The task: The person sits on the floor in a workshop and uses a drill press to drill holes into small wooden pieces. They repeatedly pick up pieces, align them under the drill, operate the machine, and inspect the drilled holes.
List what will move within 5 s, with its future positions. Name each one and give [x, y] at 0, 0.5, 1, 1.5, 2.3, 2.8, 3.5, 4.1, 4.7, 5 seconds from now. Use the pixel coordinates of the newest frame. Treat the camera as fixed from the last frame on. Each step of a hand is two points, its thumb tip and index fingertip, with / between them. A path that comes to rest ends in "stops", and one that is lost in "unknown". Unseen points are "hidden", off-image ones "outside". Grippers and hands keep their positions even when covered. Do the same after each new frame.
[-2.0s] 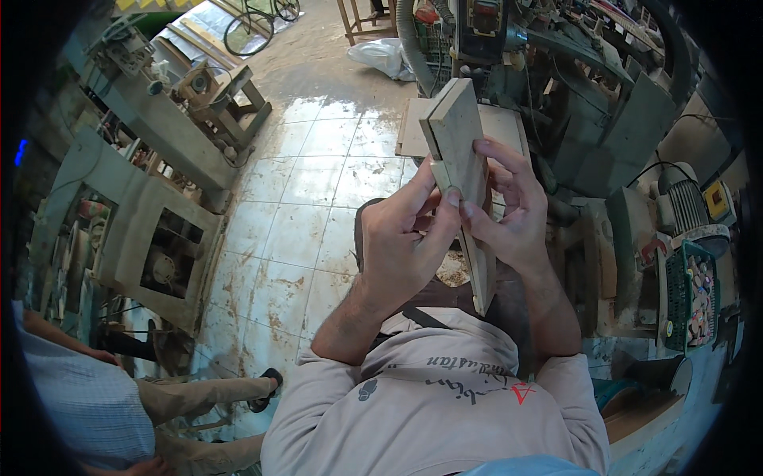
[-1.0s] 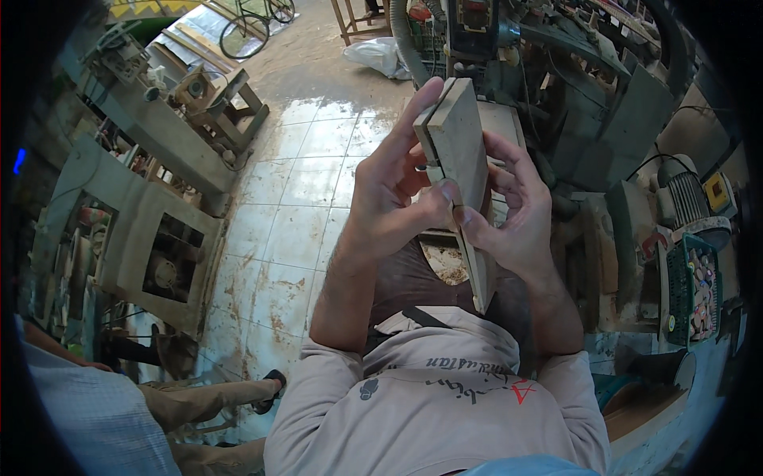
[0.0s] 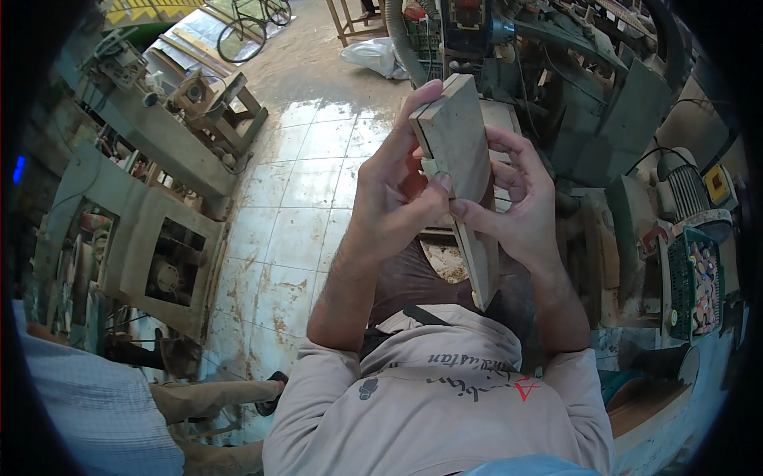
long wooden board with drilling template: [461, 176] [470, 174] [468, 176] [480, 175] [493, 174] [495, 176] [499, 179] [527, 160] [468, 262] [429, 278]
left hand: [439, 183]/[425, 84] [458, 169]/[450, 78] [442, 179]/[444, 98] [477, 201]/[462, 89] [472, 187]/[467, 148] [474, 176]/[469, 141] [479, 186]/[478, 172] [507, 239]/[502, 195] [389, 279]/[408, 259] [395, 281]/[397, 269]
right hand: [453, 208]/[482, 130] [467, 208]/[483, 83] [466, 206]/[473, 95] [482, 206]/[491, 91] [488, 149]/[498, 86] [481, 145]/[494, 80] [487, 132]/[497, 77] [552, 89]/[562, 50] [527, 273]/[533, 243] [501, 298]/[506, 283]

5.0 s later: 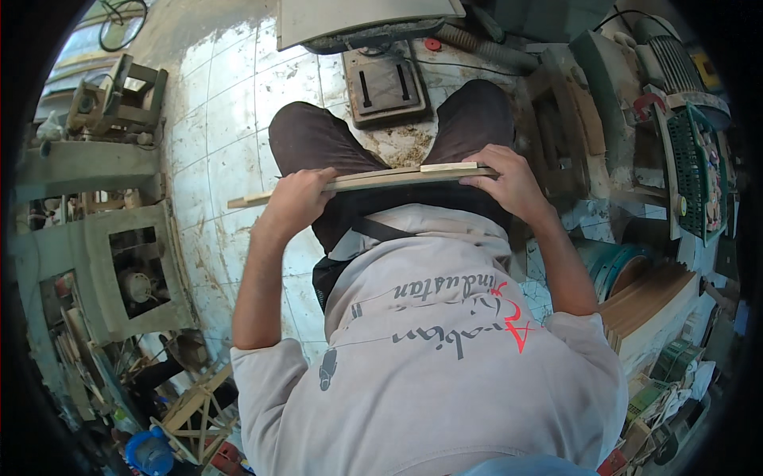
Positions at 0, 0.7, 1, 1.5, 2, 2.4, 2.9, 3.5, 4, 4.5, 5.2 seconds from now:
long wooden board with drilling template: [370, 180] [353, 188] [353, 190] [357, 192] [355, 184] [355, 182] [364, 178] [365, 177] [366, 180] stops
left hand: [332, 194]/[331, 179] [416, 195]/[405, 180] [422, 196]/[414, 181] [409, 202]/[413, 182] [421, 188]/[414, 177] [418, 183]/[414, 178] [423, 169]/[415, 164] [424, 167]/[417, 161] [423, 168]/[419, 162] [427, 176]/[418, 168] [428, 176]/[421, 168]
right hand: [467, 183]/[470, 163] [463, 195]/[464, 175] [460, 197]/[461, 177] [462, 200]/[459, 180] [460, 174]/[460, 168] [459, 171]/[458, 166] [473, 181]/[486, 163] [474, 180]/[485, 167] [474, 176]/[484, 166] [475, 179]/[482, 162] [470, 174]/[478, 167]

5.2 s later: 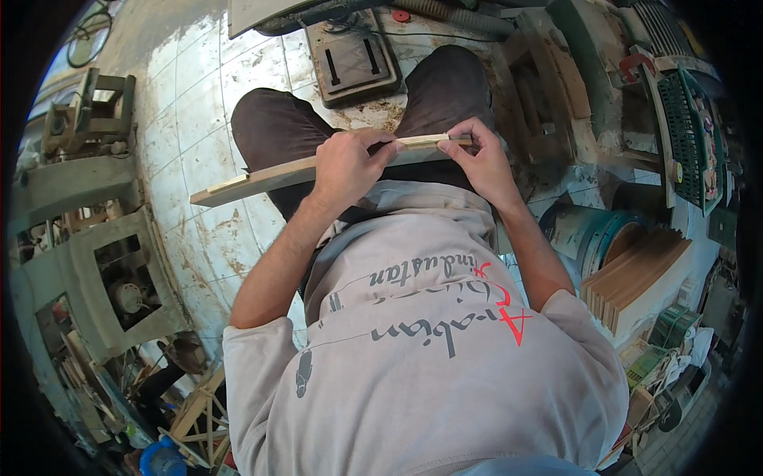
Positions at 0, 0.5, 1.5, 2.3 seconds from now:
long wooden board with drilling template: [330, 165] [327, 172] [312, 83] [330, 52]
left hand: [397, 152]/[389, 143] [396, 165]/[390, 153] [342, 125]/[361, 105] [324, 73]/[319, 57]
right hand: [443, 145]/[452, 138] [447, 157]/[452, 141] [377, 91]/[352, 91] [374, 73]/[372, 64]

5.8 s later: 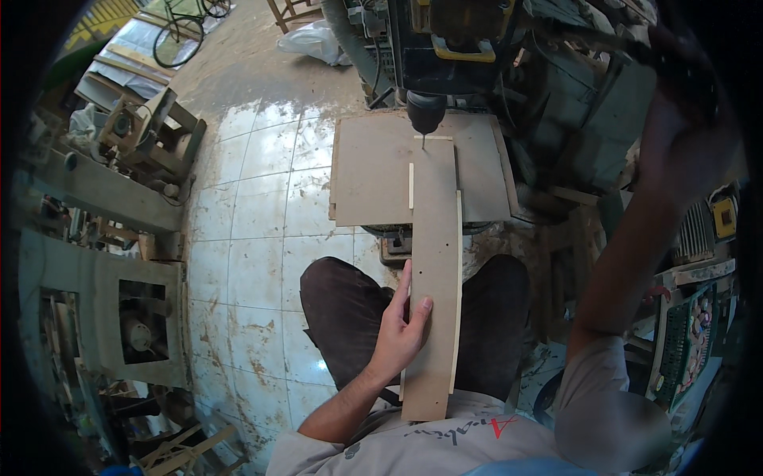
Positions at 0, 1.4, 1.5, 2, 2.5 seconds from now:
long wooden board with drilling template: [435, 268] [434, 265] [432, 262] [454, 221] [446, 174]
left hand: [429, 299]/[407, 262] [429, 299]/[408, 262] [426, 295]/[401, 260] [468, 272]/[428, 230] [393, 132]/[391, 118]

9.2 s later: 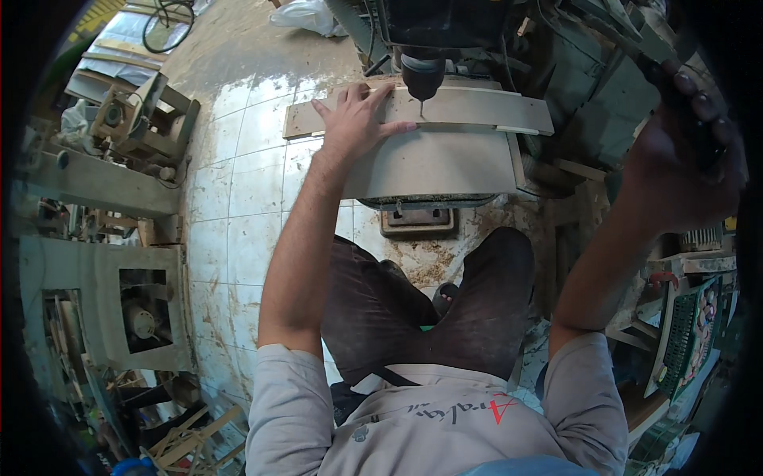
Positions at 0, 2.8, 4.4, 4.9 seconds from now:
drill press feed lever with black grip: [670, 89] hidden [654, 108] hidden

